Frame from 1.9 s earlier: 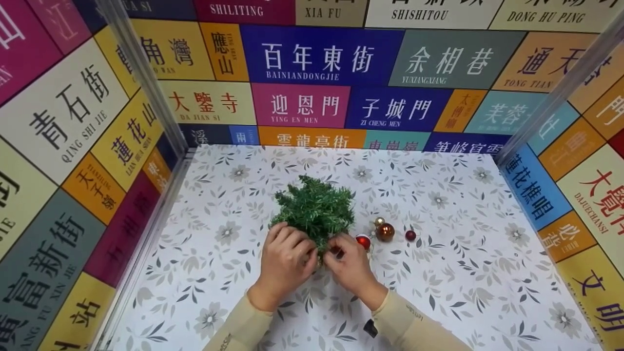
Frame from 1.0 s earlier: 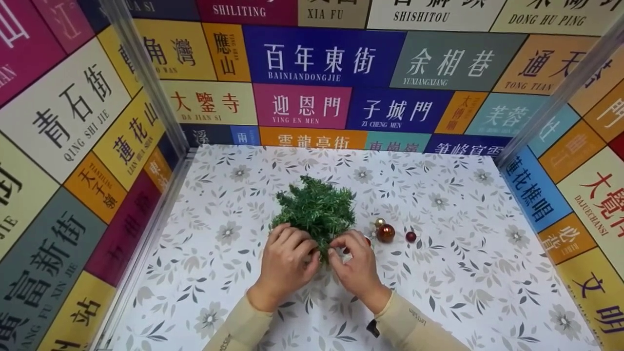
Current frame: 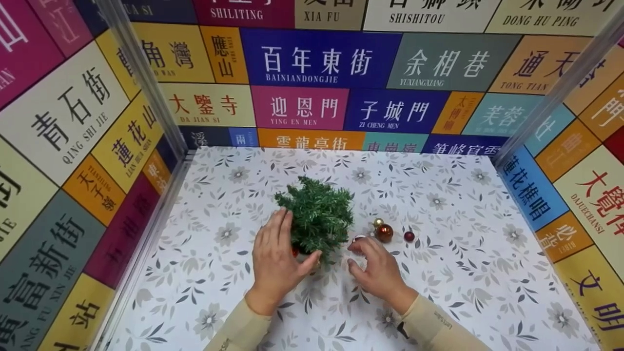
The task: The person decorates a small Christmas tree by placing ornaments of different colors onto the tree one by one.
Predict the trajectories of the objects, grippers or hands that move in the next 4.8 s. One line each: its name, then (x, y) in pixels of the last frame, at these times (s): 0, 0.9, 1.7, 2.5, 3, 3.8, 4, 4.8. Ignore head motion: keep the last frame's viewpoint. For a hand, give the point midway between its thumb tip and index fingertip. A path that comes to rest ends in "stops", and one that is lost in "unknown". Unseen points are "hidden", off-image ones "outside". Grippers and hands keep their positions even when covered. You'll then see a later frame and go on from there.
left hand: (311, 227) (312, 226) (312, 228) (307, 228) (301, 227) stops
right hand: (357, 250) (418, 234) (414, 231) stops

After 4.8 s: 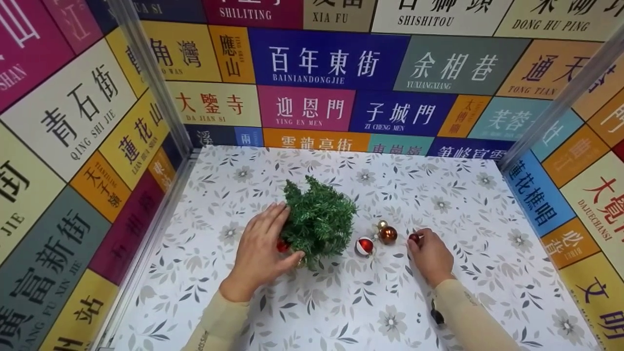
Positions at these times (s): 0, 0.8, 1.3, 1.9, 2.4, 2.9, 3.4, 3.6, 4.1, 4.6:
small dark red ball ornament: (414, 238) (394, 238) (369, 248) (349, 259) (341, 264) (336, 266) (332, 267) stops
left hand: (302, 226) (303, 226) (302, 226) (303, 226) (303, 226) (303, 227) (304, 229) (304, 229) (316, 247) (323, 258)
right hand: (418, 233) (398, 233) (373, 244) (355, 255) (348, 261) (344, 261) (340, 261) stops

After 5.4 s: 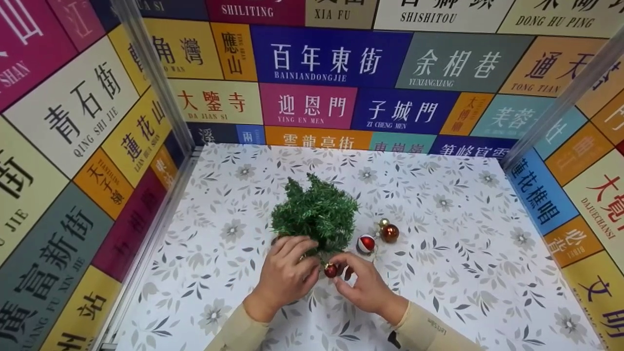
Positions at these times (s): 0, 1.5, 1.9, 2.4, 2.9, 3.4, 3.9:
small dark red ball ornament: (331, 270) (327, 273) (326, 275) (324, 277) (317, 278) (315, 273) (316, 269)

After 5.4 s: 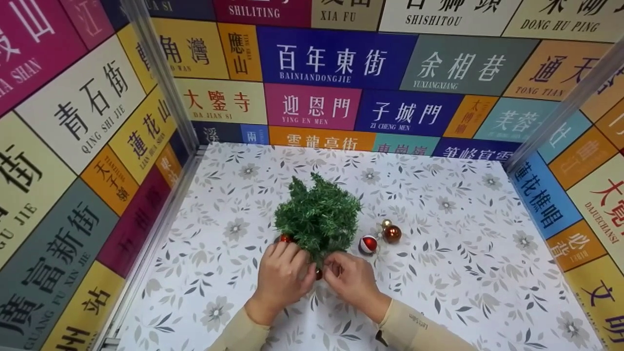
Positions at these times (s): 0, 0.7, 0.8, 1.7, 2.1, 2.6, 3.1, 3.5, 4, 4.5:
left hand: (315, 255) (310, 230) (309, 229) (307, 229) (307, 229) (306, 229) (303, 228) (299, 227) stops
right hand: (333, 262) (351, 264) (357, 262) (388, 242) (383, 240) (374, 239) stops

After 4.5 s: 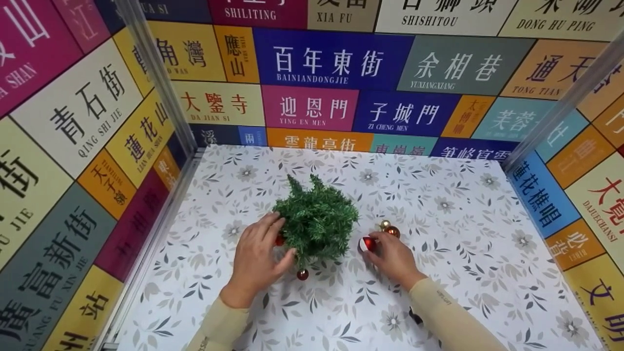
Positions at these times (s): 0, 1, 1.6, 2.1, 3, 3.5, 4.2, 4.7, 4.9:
red and white striped ball ornament: (367, 245) (370, 243) (368, 245) (360, 248) (333, 252) (330, 250) (331, 249) (335, 254) (332, 260)
left hand: (295, 229) (295, 228) (295, 228) (296, 228) (301, 230) (313, 246) (319, 255) stops
right hand: (374, 239) (377, 237) (376, 241) (368, 245) (341, 245) (340, 245) (341, 244) (343, 248) (341, 254)

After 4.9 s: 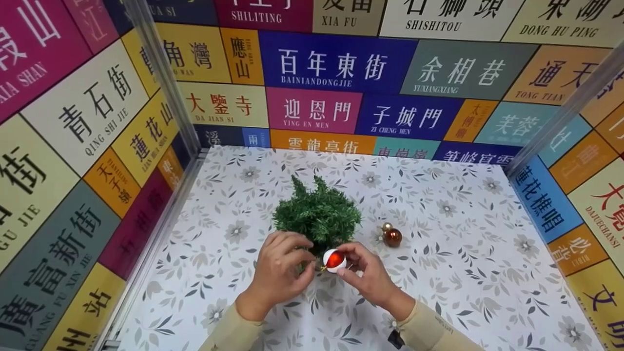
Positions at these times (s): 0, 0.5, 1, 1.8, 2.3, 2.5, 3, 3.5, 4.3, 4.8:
red and white striped ball ornament: (334, 260) (324, 271) (322, 272) (318, 277) (319, 274) (324, 276) (324, 276) (321, 283) (329, 276) (326, 276)
left hand: (320, 256) (321, 257) (321, 257) (325, 254) (329, 253) stops
right hand: (343, 255) (340, 259) (336, 257) (335, 258) (331, 259) (330, 262) (332, 261) (333, 260) (335, 258) (337, 256)

